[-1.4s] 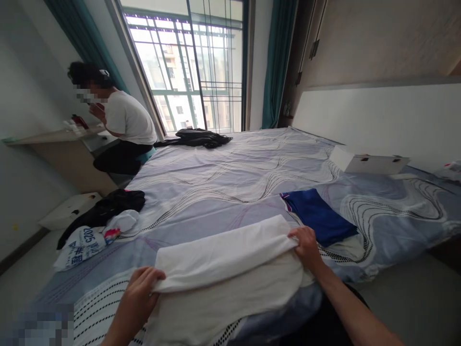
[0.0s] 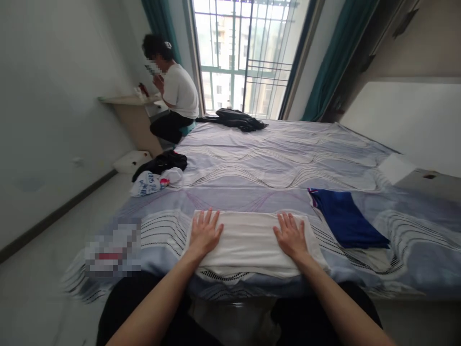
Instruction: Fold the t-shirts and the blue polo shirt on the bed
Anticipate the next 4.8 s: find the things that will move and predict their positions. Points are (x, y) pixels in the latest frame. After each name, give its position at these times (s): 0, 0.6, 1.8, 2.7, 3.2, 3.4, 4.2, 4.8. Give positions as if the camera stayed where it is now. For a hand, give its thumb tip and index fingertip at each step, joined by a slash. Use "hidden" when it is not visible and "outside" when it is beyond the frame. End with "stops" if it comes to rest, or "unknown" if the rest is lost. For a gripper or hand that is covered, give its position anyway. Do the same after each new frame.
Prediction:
plain cream-white t-shirt: (249, 242) (249, 242) (249, 242) (248, 235) (248, 226) (245, 226) (259, 220) (280, 221)
left hand: (220, 225)/(217, 211) (226, 227)/(225, 213) (228, 223)/(229, 211) (209, 205)/(208, 205) (209, 209)/(209, 200) (210, 206)/(197, 202) (220, 195)/(220, 196) (297, 209)/(294, 201)
right hand: (276, 227)/(278, 215) (271, 224)/(273, 212) (276, 222)/(280, 209) (294, 211)/(293, 209) (204, 238)/(216, 217) (195, 250)/(200, 232) (224, 220)/(222, 216) (312, 233)/(316, 223)

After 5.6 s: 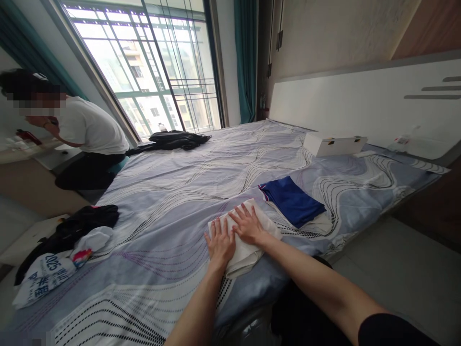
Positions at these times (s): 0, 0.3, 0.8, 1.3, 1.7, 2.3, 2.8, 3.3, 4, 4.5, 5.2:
plain cream-white t-shirt: (241, 238) (241, 238) (241, 238) (240, 236) (244, 233) (291, 204) (294, 206) stops
left hand: (232, 231)/(226, 219) (232, 232)/(226, 220) (242, 241)/(236, 227) (216, 241)/(205, 238) (230, 238)/(226, 232) (281, 209)/(277, 207) (288, 202)/(284, 190) (290, 209)/(285, 197) (299, 187)/(298, 182) (263, 249)/(266, 229) (84, 264)/(79, 256)
right hand: (233, 226)/(230, 212) (238, 222)/(238, 210) (246, 220)/(248, 206) (257, 224)/(264, 222) (261, 219)/(262, 215) (308, 194)/(310, 191) (285, 193)/(284, 185) (289, 198)/(291, 189) (291, 199)/(294, 187) (292, 200)/(292, 192) (127, 249)/(124, 249)

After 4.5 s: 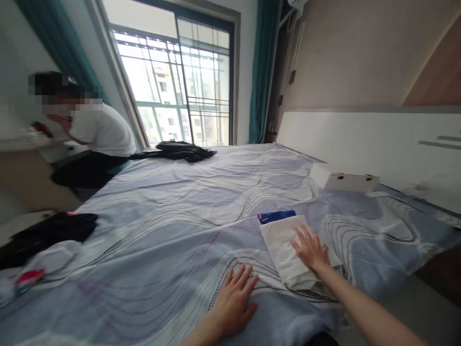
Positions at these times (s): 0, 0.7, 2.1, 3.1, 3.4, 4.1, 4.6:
white and pink printed t-shirt: (32, 276) (32, 276) (174, 301) (173, 295) (175, 290) (172, 334) outside
black garment: (47, 235) (47, 235) (47, 235) (80, 261) (21, 275) outside outside
left hand: (254, 307)/(260, 277) (21, 296)/(22, 281) (185, 345)/(187, 332) (77, 251)/(67, 254) (108, 240)/(106, 235) outside outside
right hand: (296, 240)/(296, 229) (85, 278)/(82, 278) (269, 280)/(270, 279) (278, 273)/(276, 272) (280, 272)/(280, 270) (299, 307)/(298, 304) outside

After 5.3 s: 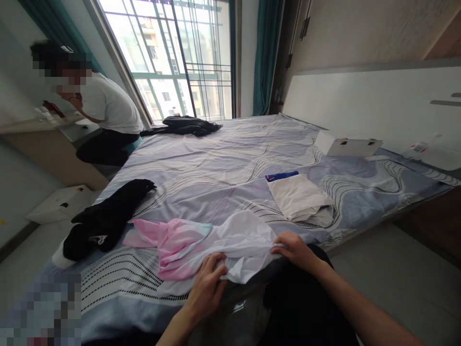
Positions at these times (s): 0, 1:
left hand: (223, 276)/(226, 276) (178, 264)/(162, 279)
right hand: (272, 249)/(276, 249) (260, 242)/(264, 239)

